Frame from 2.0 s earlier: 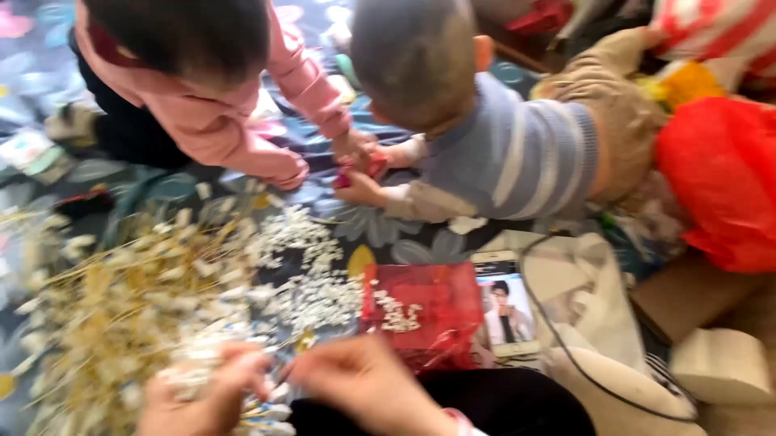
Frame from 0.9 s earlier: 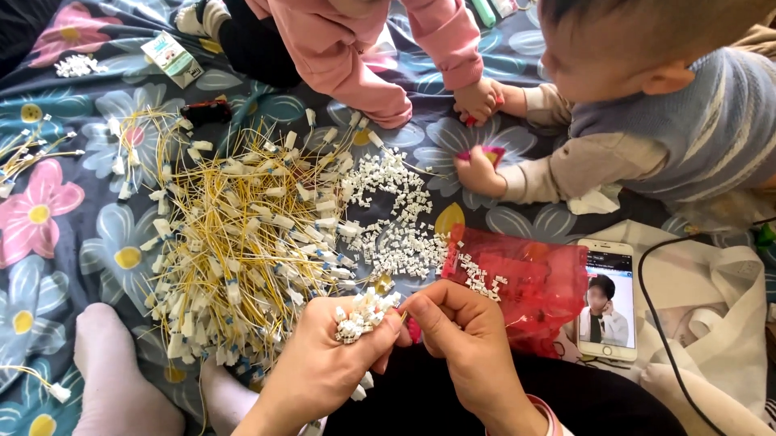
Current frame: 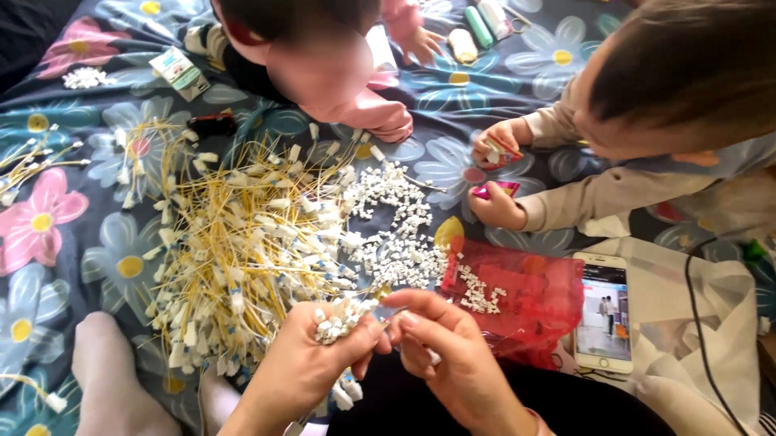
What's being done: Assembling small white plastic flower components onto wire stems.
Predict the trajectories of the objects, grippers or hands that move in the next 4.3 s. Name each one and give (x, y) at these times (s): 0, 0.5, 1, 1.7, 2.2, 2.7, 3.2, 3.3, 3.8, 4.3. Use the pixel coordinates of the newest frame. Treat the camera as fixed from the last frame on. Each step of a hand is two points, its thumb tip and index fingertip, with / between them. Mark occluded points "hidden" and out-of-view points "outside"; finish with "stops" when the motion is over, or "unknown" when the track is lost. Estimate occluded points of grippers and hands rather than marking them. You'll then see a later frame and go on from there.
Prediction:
bundle of yellow wires with white connectors: (341, 327) (354, 327) (356, 323) (354, 317) (343, 320) (326, 321) (340, 336) (340, 336) (286, 310) (319, 319)
yellow wire with white connector: hidden hidden hidden hidden hidden hidden hidden hidden (325, 335) (367, 312)
left hand: (382, 320)/(382, 354) (392, 331)/(393, 360) (392, 333)/(393, 361) (389, 331)/(390, 358) (381, 325)/(363, 359) (345, 323)/(326, 295) (324, 351)/(323, 351) (329, 357)/(321, 354) (320, 313)/(315, 328) (344, 325)/(326, 343)
right hand: (403, 320)/(385, 304) (412, 316)/(391, 323) (417, 317)/(395, 318) (415, 316)/(392, 318) (398, 321)/(377, 315) (346, 370)/(355, 374) (343, 372)/(350, 377) (340, 375)/(347, 381) (330, 366)/(309, 373) (347, 336)/(342, 352)

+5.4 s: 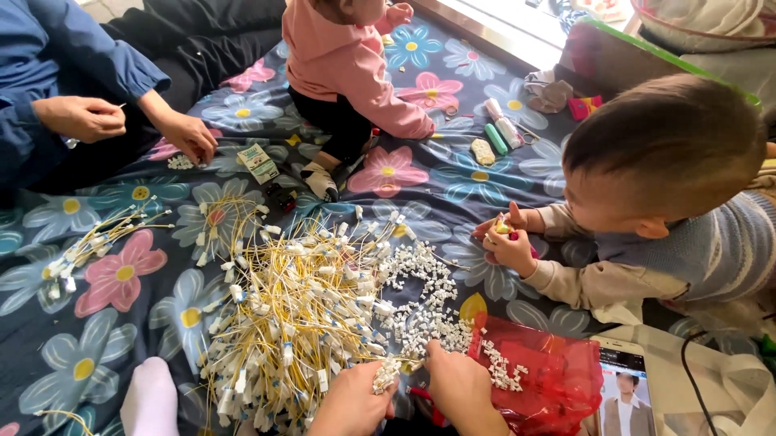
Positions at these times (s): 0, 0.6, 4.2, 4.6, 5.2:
bundle of yellow wires with white connectors: (387, 375) (397, 379) hidden (348, 369) (339, 384)
left hand: (394, 382)/(386, 398) (418, 382)/(410, 409) unknown
right hand: (431, 364)/(436, 361) (426, 378)/(432, 389) (402, 136)/(381, 132) (370, 213)/(359, 235) (404, 403)/(387, 426)

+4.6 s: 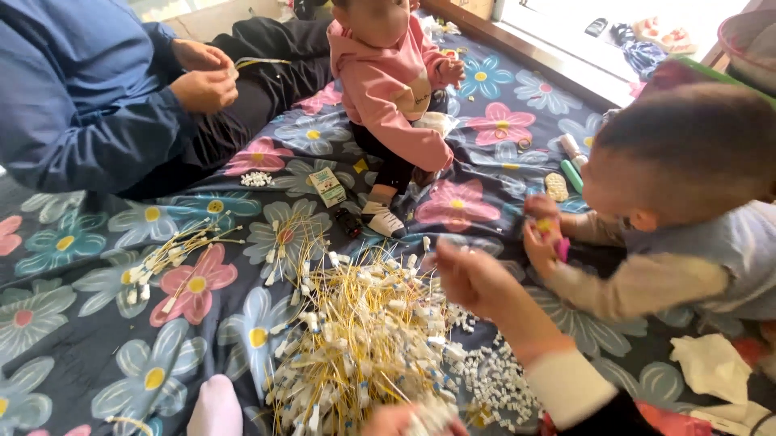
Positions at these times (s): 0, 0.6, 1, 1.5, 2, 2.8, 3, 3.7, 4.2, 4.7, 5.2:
bundle of yellow wires with white connectors: (427, 420) outside outside (412, 424) outside (434, 432) (426, 424) (423, 430) outside outside outside
yellow wire with white connector: hidden outside (474, 433) hidden hidden hidden hidden hidden hidden hidden hidden
left hand: (444, 418)/(456, 424) outside/(473, 426) outside (463, 427)/outside outside outside (465, 428)/outside outside outside outside outside
right hand: (442, 246)/(430, 268) outside outside (486, 425)/(465, 427) (481, 420)/outside (492, 423)/(467, 395) (481, 413)/(469, 397) (481, 410)/(476, 418) (505, 435)/(496, 424) (503, 416)/outside (496, 418)/outside

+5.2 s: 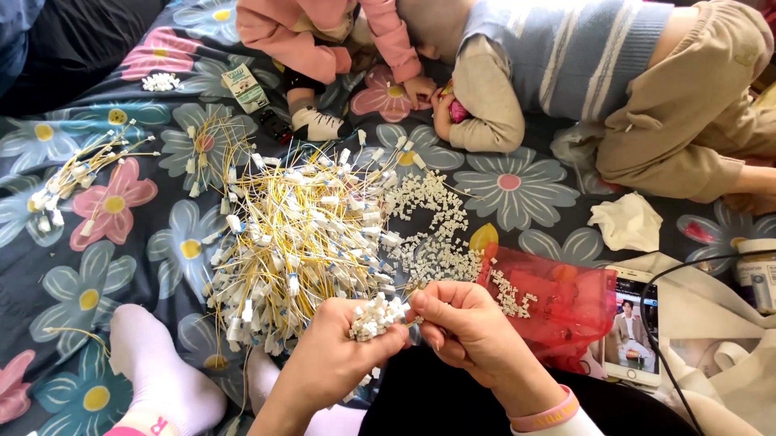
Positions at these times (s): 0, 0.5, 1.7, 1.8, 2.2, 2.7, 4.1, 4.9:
bundle of yellow wires with white connectors: (377, 320) (375, 316) (298, 298) (299, 303) (308, 299) (337, 295) (355, 311) (346, 311)
left hand: (409, 334)/(389, 352) (399, 326)/(396, 346) (333, 301)/(335, 304) (337, 307)/(338, 307) (347, 309)/(348, 304) (380, 294)/(381, 294) (390, 309)/(376, 345) (379, 322)/(369, 348)
right hand: (413, 295)/(421, 321) (409, 292)/(410, 317) (388, 283)/(391, 275) (382, 282)/(386, 286) (370, 268)/(372, 278) (380, 321)/(391, 329) (403, 296)/(402, 309) (400, 305)/(387, 299)

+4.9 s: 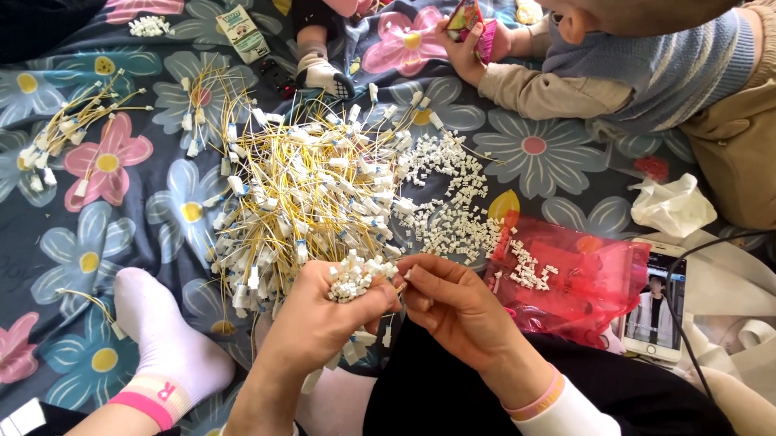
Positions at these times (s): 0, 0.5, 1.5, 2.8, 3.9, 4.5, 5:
bundle of yellow wires with white connectors: (358, 280) (356, 275) (274, 245) (323, 265) (372, 286) (355, 275) (347, 271)
yellow wire with white connector: hidden hidden hidden (396, 302) (406, 271) (407, 268) (406, 275)
left hand: (393, 292)/(383, 318) (394, 285)/(390, 305) (310, 228)/(332, 252) (380, 263)/(385, 274) (400, 270)/(387, 292) (404, 267)/(406, 280) (404, 272)/(402, 276)
right hand: (414, 275)/(400, 267) (418, 274)/(405, 273) (378, 231)/(380, 225) (395, 285)/(385, 291) (416, 255)/(409, 269) (414, 256)/(406, 269) (413, 258)/(401, 266)

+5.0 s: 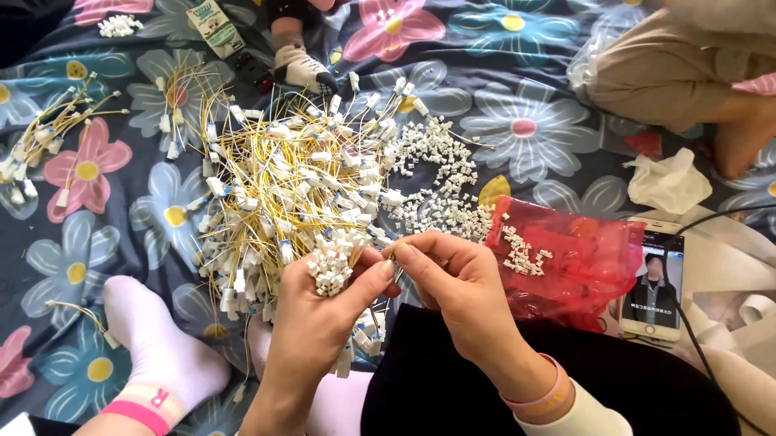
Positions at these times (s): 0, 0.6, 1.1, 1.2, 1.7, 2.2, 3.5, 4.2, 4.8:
bundle of yellow wires with white connectors: (331, 269) (329, 264) (329, 266) (326, 267) (333, 272) (334, 274) (341, 273) (340, 261) (351, 267)
yellow wire with white connector: (393, 269) (386, 297) (388, 299) (385, 300) (389, 303) (390, 305) (387, 302) (391, 275) (391, 292)
left hand: (390, 266)/(389, 270) (382, 261)/(381, 266) (378, 273)/(371, 287) (376, 275)/(366, 296) (379, 280)/(373, 296) (389, 285)/(380, 302) (386, 285)/(375, 302) (385, 278)/(368, 277) (386, 272)/(385, 289)
right hand: (399, 251)/(388, 259) (414, 256)/(387, 245) (407, 250)/(389, 245) (403, 248)/(384, 244) (400, 260)/(385, 257) (396, 271)/(398, 261) (397, 272)/(393, 273) (400, 267)/(397, 269) (405, 265)/(400, 264)

